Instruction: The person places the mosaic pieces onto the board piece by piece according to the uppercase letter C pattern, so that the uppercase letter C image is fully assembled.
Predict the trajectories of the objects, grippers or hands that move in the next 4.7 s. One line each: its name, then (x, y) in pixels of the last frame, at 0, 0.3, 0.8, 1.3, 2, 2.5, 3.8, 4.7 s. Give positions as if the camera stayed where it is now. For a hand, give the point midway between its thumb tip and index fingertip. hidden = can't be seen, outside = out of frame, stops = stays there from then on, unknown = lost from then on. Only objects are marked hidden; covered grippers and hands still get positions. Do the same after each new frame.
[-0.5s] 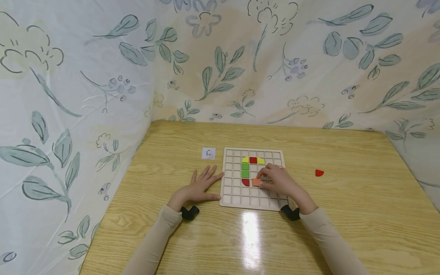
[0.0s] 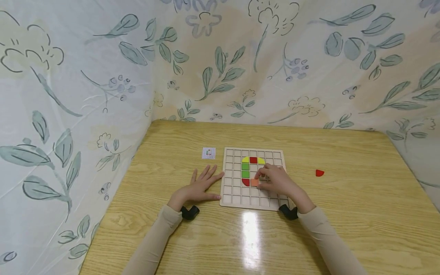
red quarter-circle mosaic piece: (320, 173) (320, 173) (320, 173) (320, 173) (320, 173) (320, 173) (318, 173) (303, 173)
right hand: (259, 184) (258, 185) (262, 183) (276, 179) (304, 175) (321, 175) (320, 172) (305, 173)

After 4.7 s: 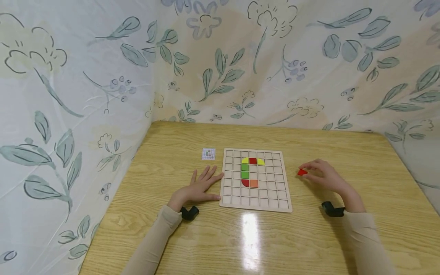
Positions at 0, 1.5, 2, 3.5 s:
red quarter-circle mosaic piece: (302, 173) (271, 176) (265, 181) (263, 184)
right hand: (304, 173) (272, 177) (265, 182) (264, 185)

